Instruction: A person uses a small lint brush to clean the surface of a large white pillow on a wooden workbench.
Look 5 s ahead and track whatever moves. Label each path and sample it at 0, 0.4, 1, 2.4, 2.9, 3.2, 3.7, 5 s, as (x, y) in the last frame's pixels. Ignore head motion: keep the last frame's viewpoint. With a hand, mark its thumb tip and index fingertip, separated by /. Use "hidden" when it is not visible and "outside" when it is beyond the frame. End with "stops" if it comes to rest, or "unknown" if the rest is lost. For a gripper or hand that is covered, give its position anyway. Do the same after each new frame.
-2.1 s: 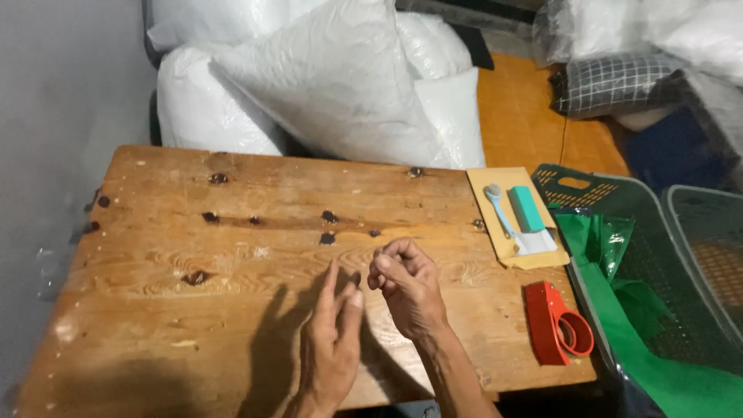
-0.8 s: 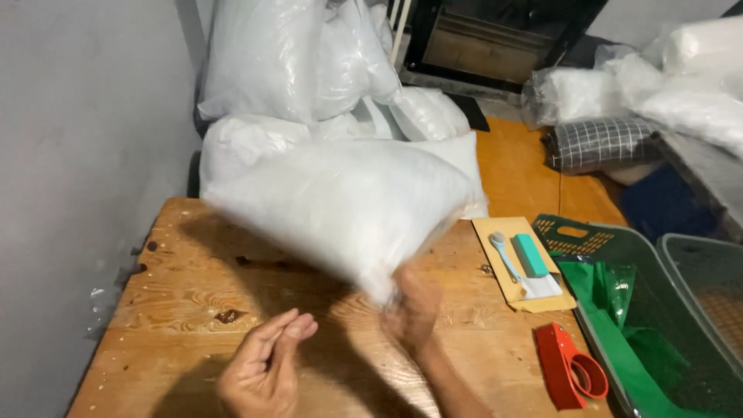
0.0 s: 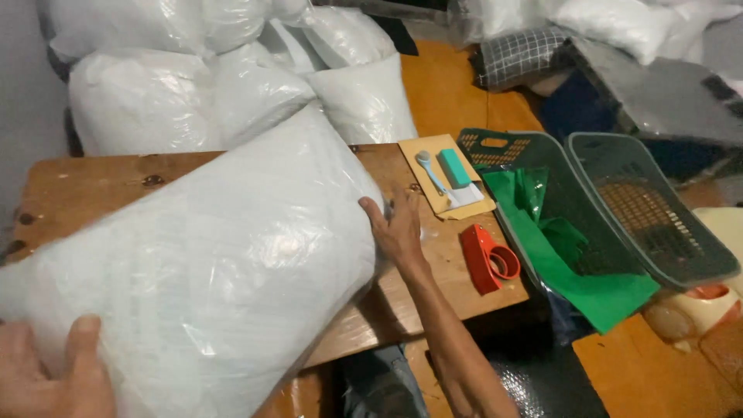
large white pillow in plastic wrap: (203, 273) (231, 257) (268, 236) (239, 246) (264, 242) (257, 244) (261, 240) (264, 246)
teal lint brush: (453, 167) (453, 167) (453, 167) (401, 191) (316, 278) (420, 211) (362, 265) (341, 314)
right hand: (366, 199)/(394, 180) (436, 331)/(440, 320) (476, 239)/(472, 246) (393, 206)/(394, 181) (323, 302)/(321, 267) (408, 229)/(413, 204) (361, 298)/(364, 264) (349, 332)/(360, 316)

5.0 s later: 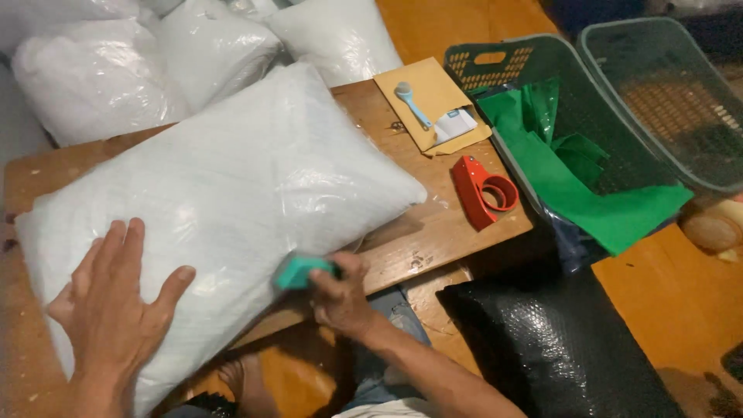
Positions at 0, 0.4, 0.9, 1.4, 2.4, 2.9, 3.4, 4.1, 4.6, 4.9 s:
large white pillow in plastic wrap: (215, 215) (198, 216) (193, 232) (178, 224) (177, 232) (158, 226) (165, 215) (161, 221) (164, 240) (174, 237)
teal lint brush: (304, 273) (201, 292) (129, 218) (338, 114) (51, 193) (149, 131) (307, 62) (217, 82) (130, 134) (74, 168)
left hand: (189, 266)/(139, 224) (184, 285)/(116, 244) (207, 305)/(122, 258) (199, 259)/(131, 234) (221, 270)/(138, 247) (220, 265)/(124, 232) (219, 258)/(123, 224) (216, 264)/(121, 231) (220, 271)/(117, 242) (221, 273)/(122, 250)
right hand: (322, 288)/(322, 272) (246, 303)/(217, 279) (185, 237)/(158, 194) (349, 121)/(350, 131) (107, 208)/(85, 184) (199, 156)/(170, 123) (322, 73)/(331, 69) (254, 110)/(241, 76) (284, 66)/(291, 73) (112, 184)/(118, 174)

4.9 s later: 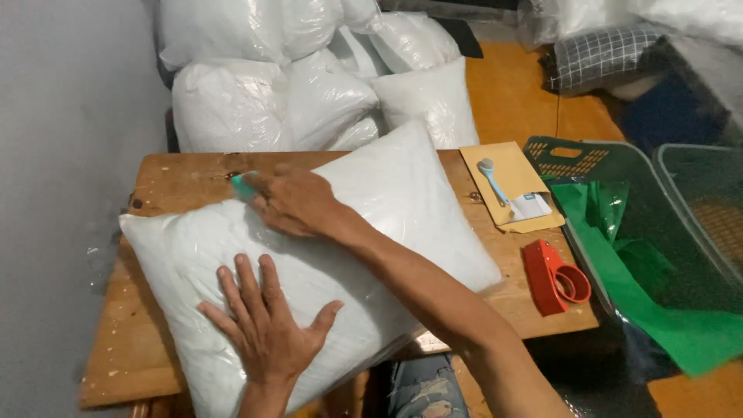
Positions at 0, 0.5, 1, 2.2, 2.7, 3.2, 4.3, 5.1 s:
large white pillow in plastic wrap: (308, 261) (298, 258) (315, 248) (317, 262) (319, 258) (327, 251) (327, 239) (327, 245)
teal lint brush: (246, 186) (434, 144) (318, 269) (486, 266) (446, 238) (337, 394) (297, 317) (251, 222)
left hand: (338, 303)/(265, 263) (333, 293)/(263, 248) (311, 287)/(261, 246) (312, 269)/(263, 237) (287, 306)/(239, 252) (312, 283)/(251, 247) (263, 325)/(239, 330) (282, 329)/(243, 330)
right hand: (257, 202)/(261, 194) (433, 153)/(435, 140) (332, 287)/(319, 260) (465, 280)/(502, 259) (440, 257)/(466, 229) (358, 386)/(358, 357) (325, 325)/(310, 291) (275, 244)/(270, 208)

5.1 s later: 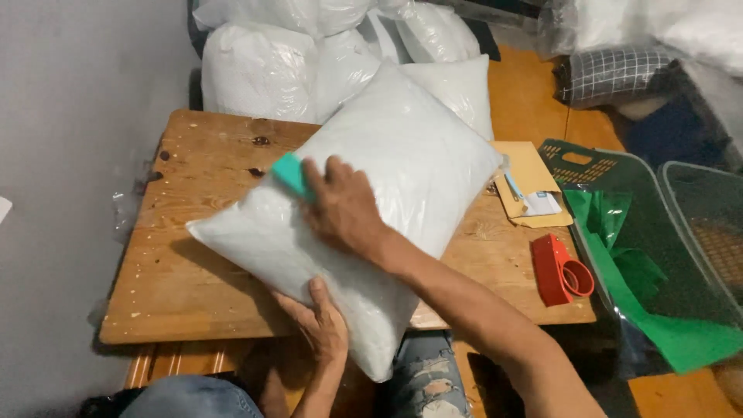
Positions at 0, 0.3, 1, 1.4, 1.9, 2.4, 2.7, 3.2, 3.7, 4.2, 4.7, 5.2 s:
large white pillow in plastic wrap: (360, 209) (358, 213) (370, 208) (366, 210) (362, 202) (369, 202) (366, 204) (376, 201) (372, 201) (386, 200) (385, 198) (408, 185)
teal lint brush: (294, 176) (323, 119) (250, 190) (374, 77) (320, 257) (420, 254) (393, 269) (480, 217) (466, 215) (442, 276) (466, 270) (420, 280)
left hand: (313, 282)/(271, 281) (316, 284)/(272, 290) (328, 286)/(284, 289) (328, 288)/(283, 290) (304, 291)/(279, 287) (306, 285)/(285, 286) (310, 321)/(335, 288) (341, 304)/(337, 283) (330, 298)/(337, 275) (366, 305)/(376, 285) (289, 270)/(266, 271) (412, 308)/(395, 244)
right hand: (313, 201)/(314, 165) (332, 141)/(329, 126) (263, 173)/(270, 176) (379, 88)/(387, 78) (347, 248)/(314, 248) (441, 266)/(448, 244) (410, 287)/(409, 253) (467, 235)/(481, 219) (462, 233)/(476, 212) (448, 293)/(453, 260) (468, 292)/(490, 270) (415, 301)/(434, 272)

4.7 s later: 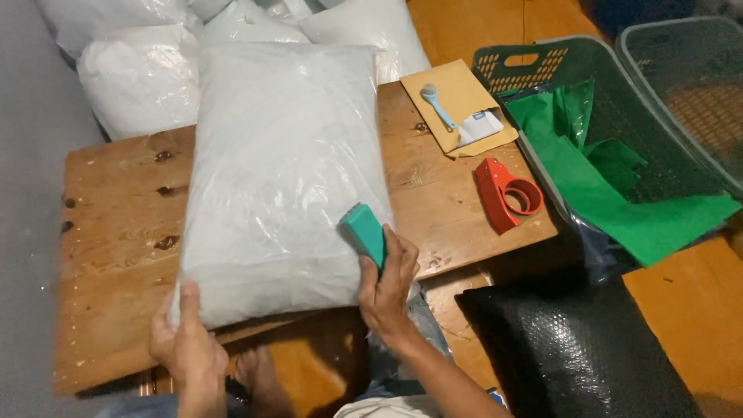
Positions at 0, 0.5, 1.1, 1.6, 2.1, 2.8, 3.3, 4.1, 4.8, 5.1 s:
large white pillow in plastic wrap: (284, 180) (260, 168) (250, 173) (253, 170) (257, 168) (262, 163) (265, 167) (257, 174) (258, 170) (251, 173)
teal lint brush: (366, 235) (304, 263) (405, 184) (414, 201) (446, 224) (427, 197) (333, 291) (373, 217) (238, 321) (279, 352)
left hand: (188, 286)/(176, 292) (312, 291)/(260, 235) (317, 292)/(269, 242) (312, 287)/(263, 242) (307, 288)/(259, 242) (309, 285)/(263, 242) (295, 272)/(246, 245) (247, 300)/(287, 269) (265, 323)/(282, 285) (231, 326)/(278, 282)
right hand: (373, 256)/(391, 227) (314, 283)/(308, 252) (398, 175)/(415, 185) (407, 226)/(423, 194) (417, 242)/(454, 225) (429, 216)/(435, 185) (341, 301)/(349, 270) (363, 249)/(387, 211) (282, 345)/(236, 307) (308, 358)/(286, 333)

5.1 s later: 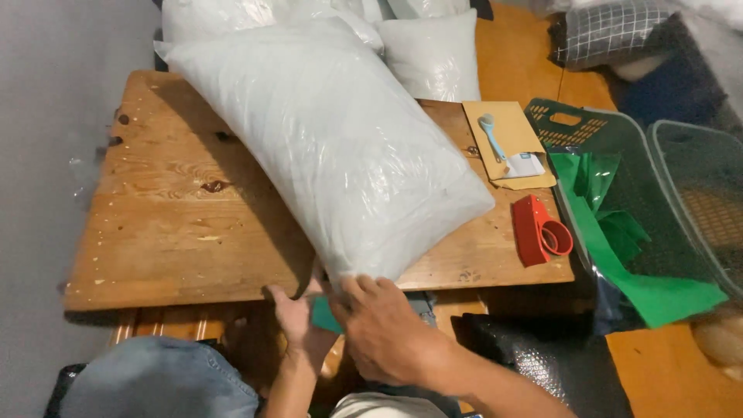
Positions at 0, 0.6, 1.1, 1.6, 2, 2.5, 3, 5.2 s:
large white pillow in plastic wrap: (331, 139) (327, 147) (323, 139) (328, 137) (328, 137) (317, 139) (318, 144) (250, 165)
teal lint brush: (326, 313) (346, 357) (369, 250) (353, 317) (419, 240) (459, 215) (473, 186) (444, 246)
left hand: (267, 280)/(324, 250) (266, 276)/(330, 250) (315, 278)/(346, 258) (332, 262)/(350, 249) (335, 263)/(340, 243) (322, 269)/(317, 252) (320, 270)/(315, 255) (81, 269)/(108, 250)
right hand: (353, 327)/(337, 297) (373, 353)/(347, 323) (394, 261)/(396, 231) (373, 315)/(385, 313) (414, 259)/(433, 242) (442, 233)/(464, 219) (477, 193)/(477, 195) (435, 262)/(446, 244)

